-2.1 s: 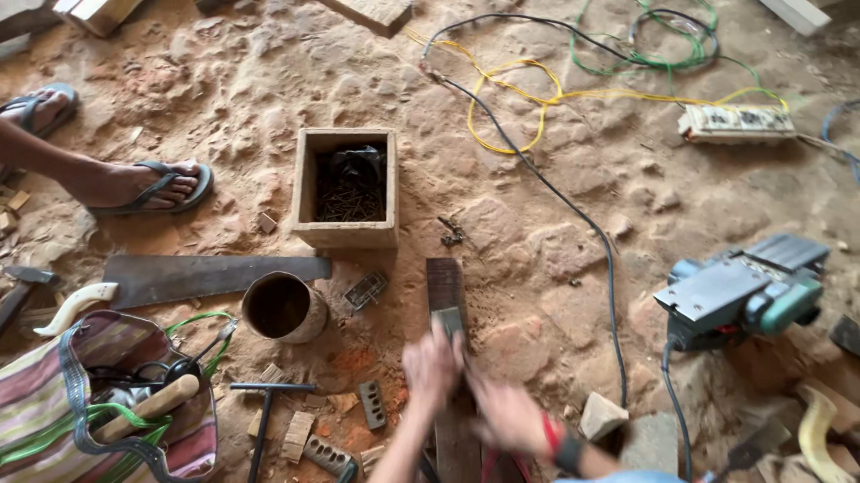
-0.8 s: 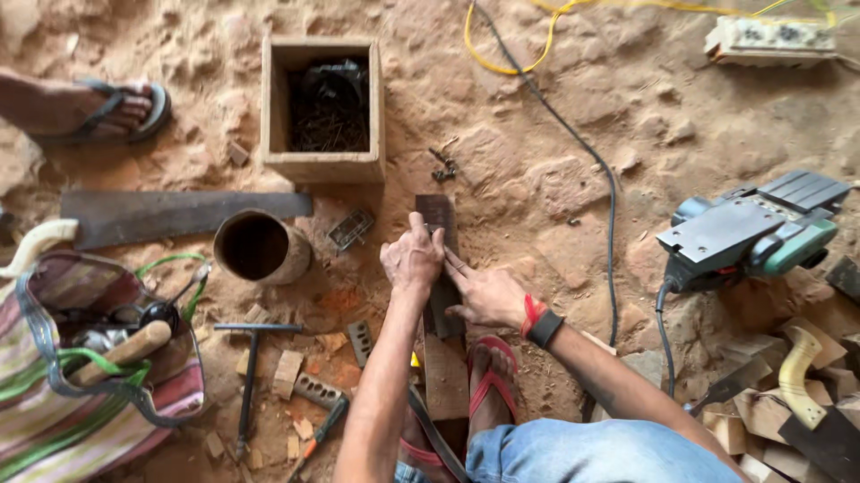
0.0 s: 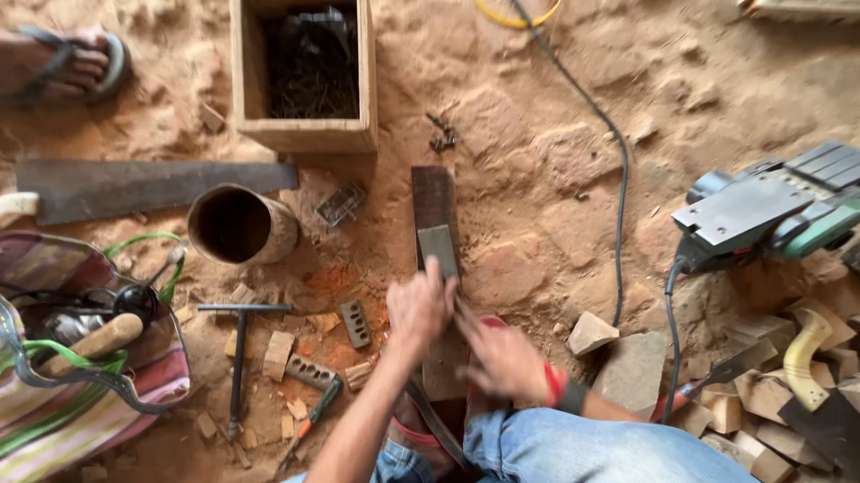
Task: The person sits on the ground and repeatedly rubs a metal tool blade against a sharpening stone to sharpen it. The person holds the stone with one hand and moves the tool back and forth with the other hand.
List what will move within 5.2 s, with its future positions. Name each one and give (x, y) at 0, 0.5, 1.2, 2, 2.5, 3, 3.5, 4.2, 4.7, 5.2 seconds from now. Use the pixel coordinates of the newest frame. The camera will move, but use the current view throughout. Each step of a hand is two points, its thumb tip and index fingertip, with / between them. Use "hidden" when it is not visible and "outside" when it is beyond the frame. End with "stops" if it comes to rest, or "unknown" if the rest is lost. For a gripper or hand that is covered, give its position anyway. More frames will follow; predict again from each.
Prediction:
flat metal tool blade: (454, 306) (450, 269) (455, 312) (443, 244) (446, 283) (450, 310) (453, 307) (452, 282) (455, 302) (450, 297)
left hand: (455, 281)/(434, 270) (444, 238)/(420, 221) (453, 281)/(432, 264) (442, 216)/(419, 204) (444, 258)/(422, 240) (450, 284)/(429, 274) (454, 281)/(430, 258) (452, 254)/(425, 236) (455, 272)/(431, 256) (451, 265)/(425, 251)
right hand: (455, 375)/(454, 305) (451, 334)/(453, 264) (459, 382)/(462, 308) (449, 311)/(456, 241) (451, 354)/(455, 286) (459, 381)/(456, 309) (463, 374)/(455, 304) (458, 347)/(456, 275) (460, 366)/(456, 289) (456, 359)/(448, 287)

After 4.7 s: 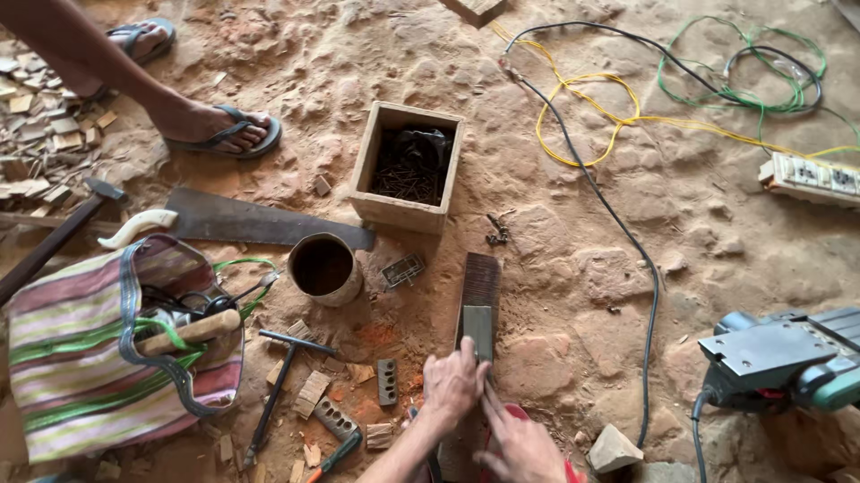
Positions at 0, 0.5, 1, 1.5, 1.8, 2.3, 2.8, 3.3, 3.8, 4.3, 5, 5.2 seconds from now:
flat metal tool blade: (482, 389) (479, 382) (479, 350) (479, 319) (479, 370) (480, 389) (478, 366) (480, 335) (479, 315) (479, 312) (481, 324) (477, 405)
left hand: (487, 360)/(467, 341) (484, 353)/(463, 334) (483, 321)/(460, 298) (484, 292)/(464, 280) (486, 342)/(465, 324) (486, 360)/(465, 341) (483, 339)/(465, 325) (482, 309)/(461, 282) (480, 292)/(461, 277) (478, 279)/(450, 255) (483, 299)/(460, 284) (481, 378)/(461, 366)
right hand: (476, 458)/(486, 375) (474, 448)/(480, 370) (475, 411)/(483, 338) (472, 383)/(486, 316) (468, 441)/(485, 364) (467, 460)/(483, 375) (475, 434)/(483, 363) (474, 395)/(482, 327) (468, 375)/(480, 308) (468, 367)/(480, 302) (476, 380)/(487, 316) (470, 468)/(483, 393)

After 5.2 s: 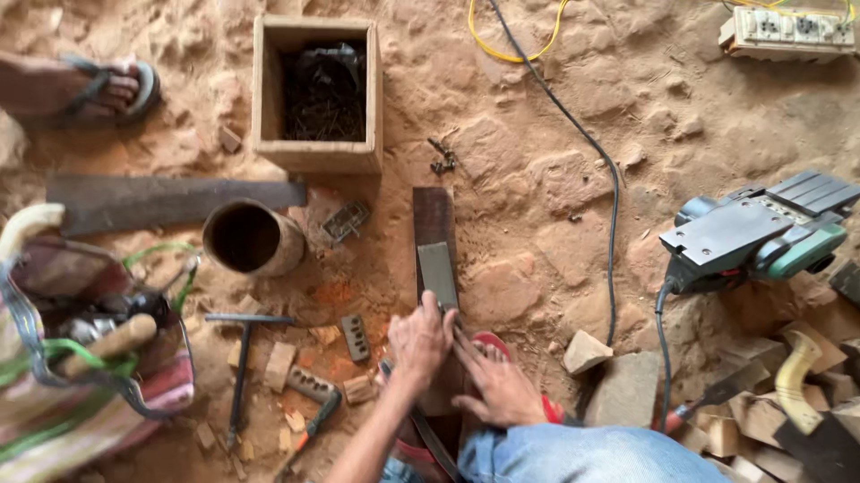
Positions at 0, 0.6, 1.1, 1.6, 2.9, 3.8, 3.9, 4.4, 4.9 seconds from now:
flat metal tool blade: (451, 335) (450, 328) (445, 301) (446, 263) (453, 314) (437, 248) (438, 244) (437, 259) (439, 280)
left hand: (452, 308)/(431, 300) (450, 303)/(428, 293) (444, 275)/(420, 262) (443, 231)/(413, 215) (457, 287)/(428, 271) (436, 221)/(412, 214) (435, 213)/(409, 204) (436, 228)/(409, 210) (437, 251)/(410, 236)
right hand: (453, 395)/(454, 325) (451, 394)/(455, 328) (453, 365)/(453, 310) (444, 322)/(450, 267) (451, 365)/(456, 304) (445, 315)/(452, 248) (444, 309)/(450, 240) (443, 324)/(448, 257) (445, 344)/(449, 281)

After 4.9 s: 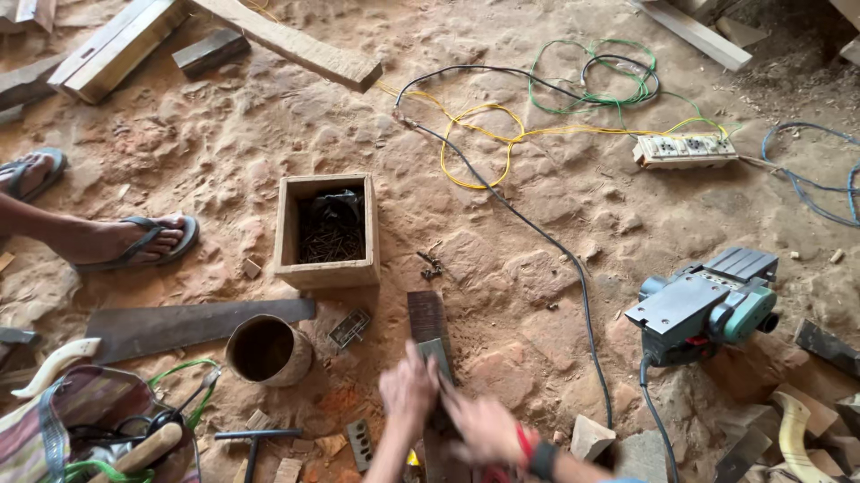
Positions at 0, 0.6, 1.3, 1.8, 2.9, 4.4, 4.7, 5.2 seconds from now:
flat metal tool blade: (439, 384) (439, 383) (434, 346) (445, 368) (443, 395) (442, 386) (439, 390) (443, 424)
left hand: (434, 356)/(408, 344) (435, 357)/(410, 339) (429, 322)/(408, 312) (440, 342)/(412, 327) (439, 367)/(417, 352) (436, 354)/(414, 344) (434, 363)/(410, 350) (441, 398)/(417, 382)
right hand: (451, 452)/(448, 384) (450, 446)/(443, 385) (450, 406)/(443, 346) (455, 435)/(450, 367) (457, 469)/(447, 402) (456, 452)/(453, 383) (448, 464)/(448, 400) outside/(448, 430)

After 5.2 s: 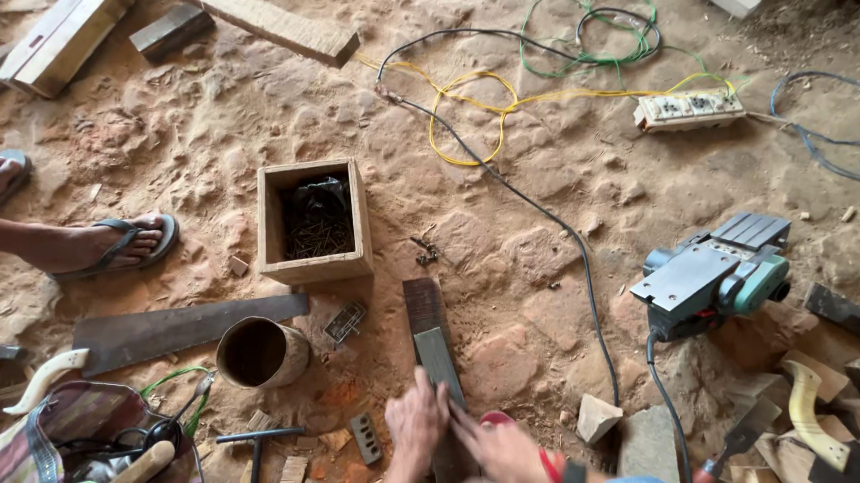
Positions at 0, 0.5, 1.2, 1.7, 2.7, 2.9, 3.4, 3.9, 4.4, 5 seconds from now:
flat metal tool blade: (447, 408) (445, 404) (456, 389) (456, 409) (443, 350) (456, 419) (453, 408) (442, 376) (436, 350) (442, 367)
left hand: (444, 382)/(419, 367) (443, 379)/(419, 367) (450, 365)/(429, 362) (454, 384)/(428, 374) (435, 323)/(406, 313) (452, 392)/(430, 383) (450, 383)/(426, 366) (438, 349)/(411, 331) (432, 321)/(406, 308) (435, 341)/(406, 331)
right hand: (464, 478)/(453, 414) (471, 455)/(447, 402) (470, 463)/(462, 387) (467, 482)/(458, 404) (462, 417)/(453, 347) outside/(462, 414) (478, 465)/(458, 408) (470, 445)/(451, 380) (451, 418)/(445, 346) (461, 433)/(451, 368)

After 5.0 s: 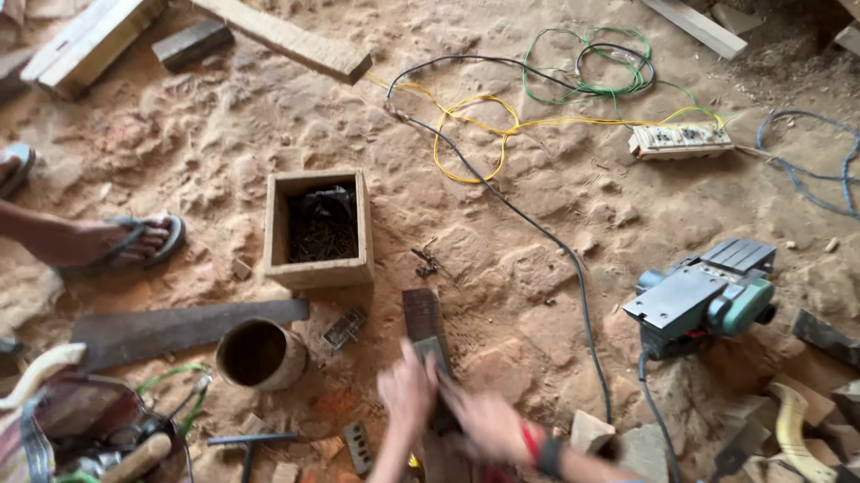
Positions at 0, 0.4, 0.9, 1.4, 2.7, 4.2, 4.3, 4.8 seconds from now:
flat metal tool blade: (437, 380) (424, 342) (433, 369) (436, 393) (437, 354) (463, 424) (459, 402) (463, 422)
left hand: (431, 353)/(403, 343) (423, 318)/(394, 309) (430, 343)/(408, 339) (433, 368)/(403, 355) (433, 327)/(405, 326) (453, 394)/(432, 374) (450, 376)/(429, 359) (457, 391)/(440, 382)
right hand: (454, 446)/(446, 380) (435, 405)/(433, 338) (448, 437)/(444, 371) (455, 454)/(443, 395) (446, 429)/(444, 347) (470, 463)/(459, 397) (469, 459)/(457, 391) (474, 463)/(462, 400)

